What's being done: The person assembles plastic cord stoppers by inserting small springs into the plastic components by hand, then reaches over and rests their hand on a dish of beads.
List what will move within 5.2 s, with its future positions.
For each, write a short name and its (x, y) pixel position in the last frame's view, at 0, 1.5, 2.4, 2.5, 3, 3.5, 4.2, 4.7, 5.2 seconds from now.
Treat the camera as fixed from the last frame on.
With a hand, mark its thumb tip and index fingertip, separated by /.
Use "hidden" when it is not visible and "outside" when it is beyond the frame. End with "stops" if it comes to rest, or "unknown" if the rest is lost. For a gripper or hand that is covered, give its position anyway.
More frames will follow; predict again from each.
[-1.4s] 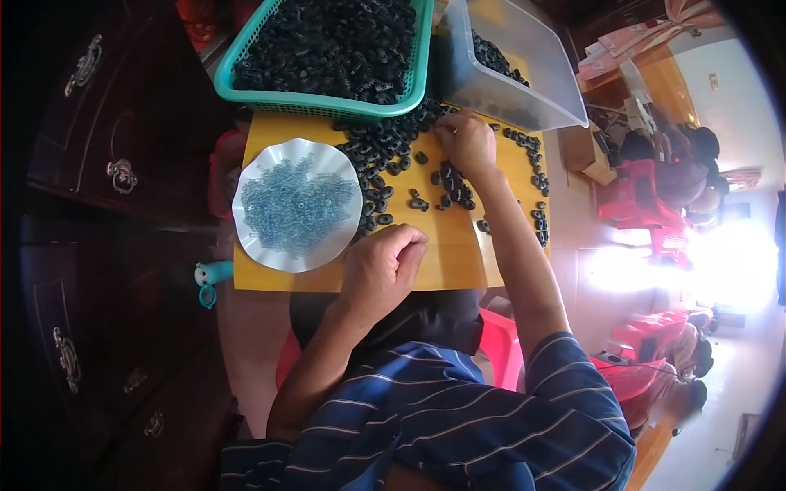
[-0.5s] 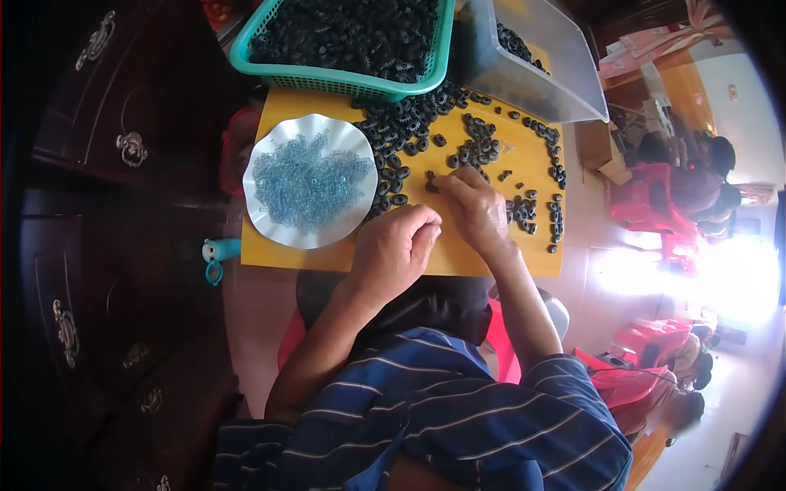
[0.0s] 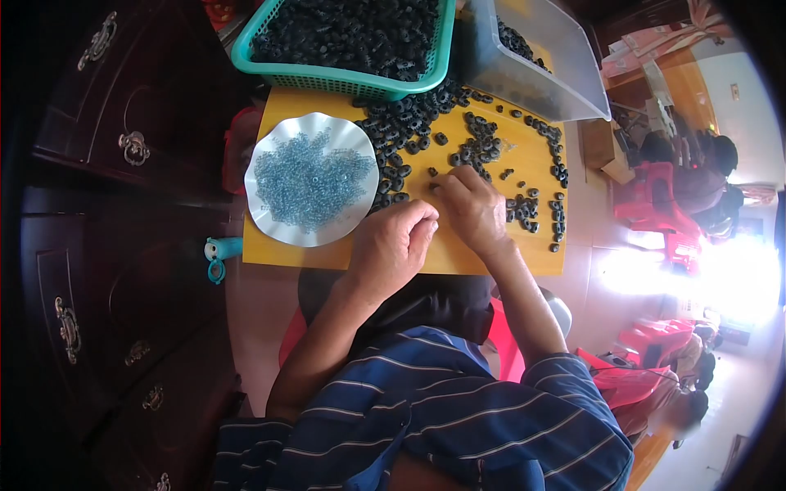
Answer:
black oval cord stopper body: (436, 187) (434, 211) (415, 196) (418, 198) (420, 199) (432, 212) (434, 216) stops
small black stopper plunger: hidden (441, 191) (441, 191) (442, 190) (440, 211) (447, 216) (443, 216) hidden hidden
left hand: (431, 222)/(431, 219) (427, 211)/(425, 204) (409, 200)/(415, 188) (410, 201)/(416, 189) (412, 201)/(418, 191) (429, 213)/(432, 203) (434, 219)/(433, 210) (431, 220)/(432, 213) (431, 220)/(436, 204)
right hand: (442, 194)/(440, 182) (454, 217)/(451, 216) (450, 198)/(449, 186) (449, 197)/(448, 187) (447, 214)/(447, 211) (458, 211)/(454, 208) (449, 216)/(453, 215) (446, 222)/(452, 225) (444, 223)/(439, 224)

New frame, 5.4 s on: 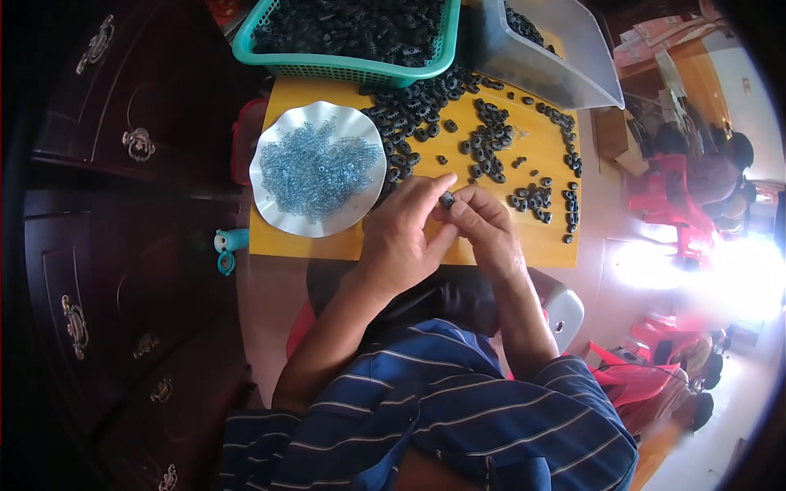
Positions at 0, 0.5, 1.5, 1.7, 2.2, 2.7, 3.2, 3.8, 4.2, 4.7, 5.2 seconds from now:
black oval cord stopper body: (447, 200) (443, 213) (455, 127) hidden hidden hidden hidden hidden hidden hidden hidden
bunch of black cord stopper bodies: (488, 140) (488, 140) (488, 140) (488, 140) (488, 140) (517, 141) (488, 105) (473, 99) (448, 113) stops
left hand: (448, 220)/(453, 181) (437, 218)/(448, 194) (435, 207)/(434, 174) (442, 213)/(446, 199) (449, 215)/(451, 203) (513, 199)/(523, 164) (506, 150)/(513, 126) (514, 148)/(517, 143) (523, 180)/(520, 180) (481, 232)/(475, 231) (476, 232)/(471, 230)
right hand: (455, 205)/(446, 209) (458, 207)/(440, 214) (461, 134)/(457, 142) (425, 47)/(447, 16) (492, 224)/(480, 222) (450, 317)/(444, 312) (446, 321)/(440, 309) (447, 318)/(441, 304) (448, 303)/(443, 295) (534, 227)/(534, 221) (519, 211)/(519, 204)

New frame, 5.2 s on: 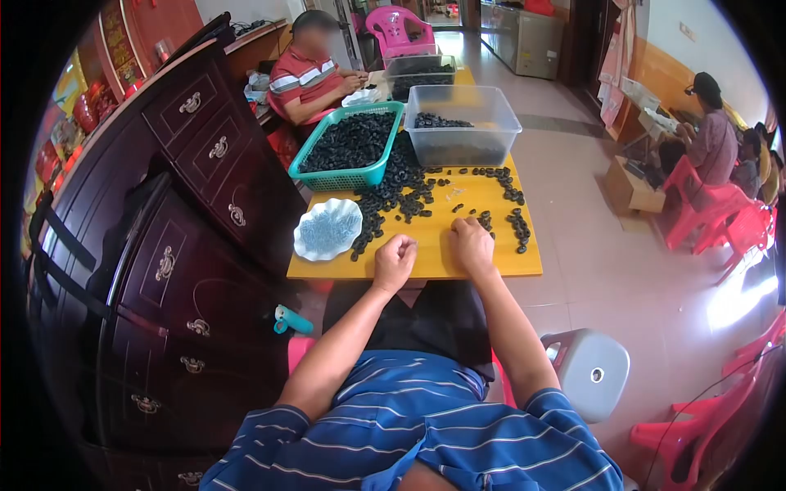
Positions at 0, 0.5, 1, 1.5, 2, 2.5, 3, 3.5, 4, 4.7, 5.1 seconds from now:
small black stopper plunger: hidden hidden hidden (455, 210) (455, 210) (455, 210) (455, 210) (455, 210) (460, 206) (421, 221) (394, 234)
left hand: (414, 246)/(412, 247) (412, 241)/(411, 243) (428, 243)/(428, 242) (431, 235)/(431, 235) (434, 238)/(435, 236) (426, 225)/(429, 223) (432, 233)/(434, 231) (432, 215)/(434, 216) (457, 208)/(452, 207) (420, 223)/(418, 221) (391, 235)/(392, 231)
right hand: (453, 232)/(456, 230) (454, 236)/(457, 231) (443, 223)/(438, 230) (442, 226)/(440, 231) (447, 227)/(447, 231) (444, 236)/(444, 228) (439, 242)/(438, 234) (435, 243)/(433, 238) (436, 245)/(433, 244) (437, 240)/(433, 239) (432, 242)/(428, 240)

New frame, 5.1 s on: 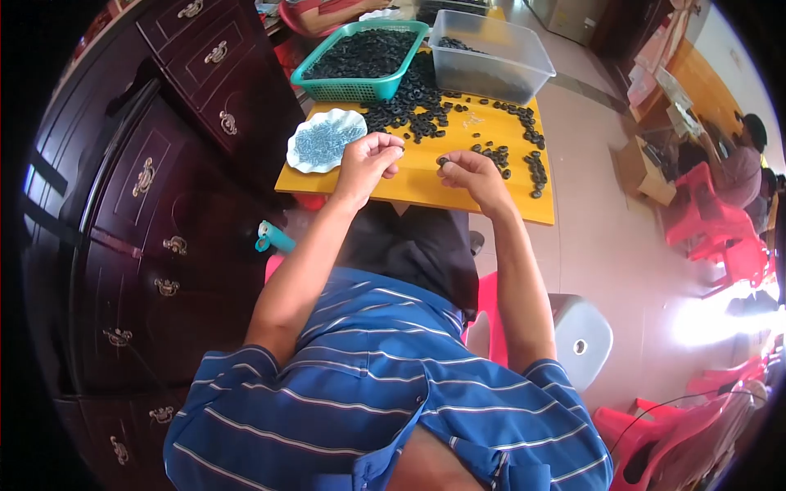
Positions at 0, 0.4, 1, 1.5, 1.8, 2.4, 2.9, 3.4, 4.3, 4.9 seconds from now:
black oval cord stopper body: (442, 161) (436, 161) (397, 180) (399, 179) (399, 179) (392, 189) (389, 193) (383, 200) (374, 212) (375, 213)
small black stopper plunger: (403, 149) (402, 152) (395, 176) (395, 178) hidden hidden hidden hidden hidden hidden
left hand: (400, 150)/(401, 146) (398, 151)/(399, 149) (392, 166)/(393, 166) (390, 172)/(393, 170) (391, 173)/(392, 171) (386, 184)/(386, 192) (383, 191)/(382, 201) (372, 201)/(374, 208) (381, 218)/(374, 207) (382, 219)/(376, 208)
right hand: (445, 166)/(440, 163) (438, 164)/(436, 160) (402, 184)/(398, 179) (403, 184)/(400, 177) (402, 183)/(401, 177) (396, 192)/(398, 190) (390, 196)/(393, 196) (378, 205)/(381, 206) (379, 201)/(379, 214) (379, 207)/(380, 217)

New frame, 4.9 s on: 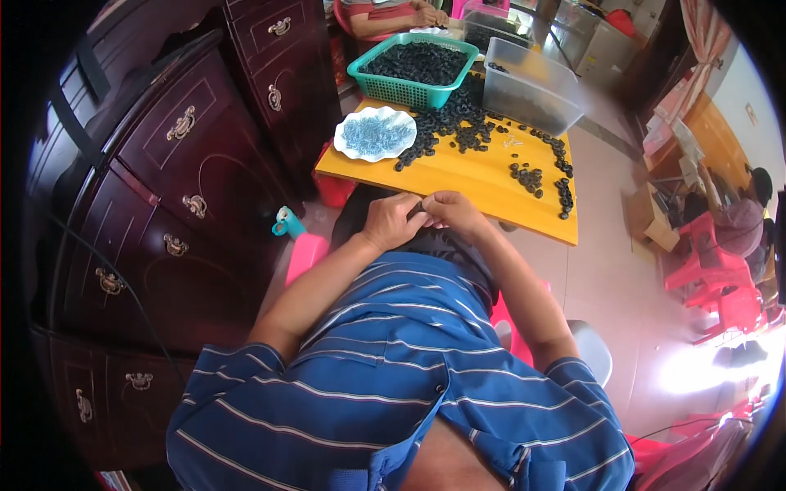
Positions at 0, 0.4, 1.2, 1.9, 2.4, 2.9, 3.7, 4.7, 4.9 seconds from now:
left hand: (428, 214)/(422, 202) (430, 214)/(423, 206) (432, 217)/(418, 210) (431, 218)/(430, 211) (428, 215)/(423, 207) (427, 206)/(419, 202) (432, 204)/(432, 187) (491, 112)/(493, 109) (491, 132)/(494, 130)
right hand: (424, 203)/(423, 212) (424, 207)/(423, 216) (425, 208)/(425, 218) (423, 209)/(426, 221) (421, 206)/(420, 218) (427, 208)/(417, 205) (435, 192)/(431, 203) (470, 173)/(465, 177) (479, 172)/(475, 175)

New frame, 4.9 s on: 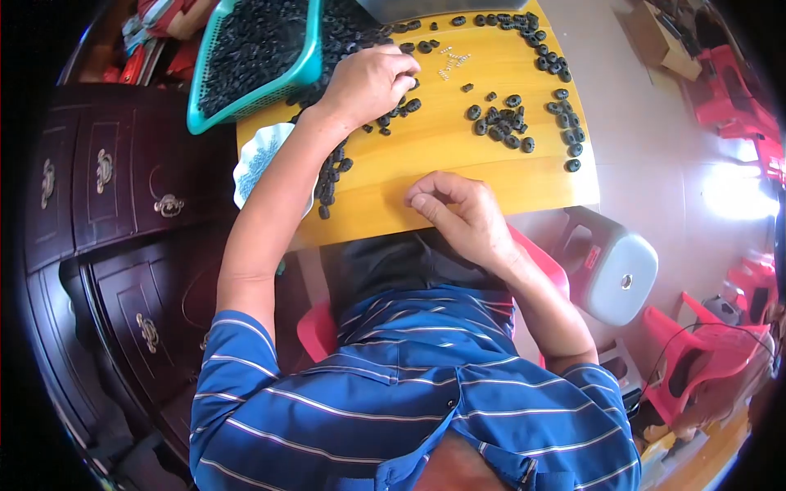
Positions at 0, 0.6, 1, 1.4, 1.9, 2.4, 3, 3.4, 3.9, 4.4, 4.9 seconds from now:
black oval cord stopper body: (414, 83) (461, 101) (483, 140) (472, 146) (475, 143) (477, 147) (467, 151) (465, 152) (459, 156) (454, 166) (452, 159)
small metal spring: hidden hidden (451, 61) (452, 68) (459, 74) (479, 123) hidden hidden hidden hidden hidden
small black stopper plunger: (468, 87) (468, 87) (468, 87) (468, 87) (468, 87) (468, 87) (468, 87) (464, 90) (448, 151) (448, 163) (447, 159)
left hand: (409, 79)/(411, 70) (450, 107)/(459, 95) (474, 148)/(488, 132) (441, 75)/(450, 66) (448, 83)/(447, 81) (473, 135)/(476, 133) (473, 89)/(471, 75) (461, 88)/(457, 82) (441, 143)/(445, 136) (444, 157)/(444, 156) (444, 163)/(453, 140)
right hand: (418, 201)/(416, 200) (492, 139)/(474, 133) (498, 138)/(484, 140) (483, 149)/(469, 139) (480, 151)/(472, 136) (476, 153)/(471, 141) (471, 158)/(463, 145) (470, 159)/(461, 147) (463, 163)/(456, 151) (454, 175)/(453, 168) (454, 170)/(452, 162)

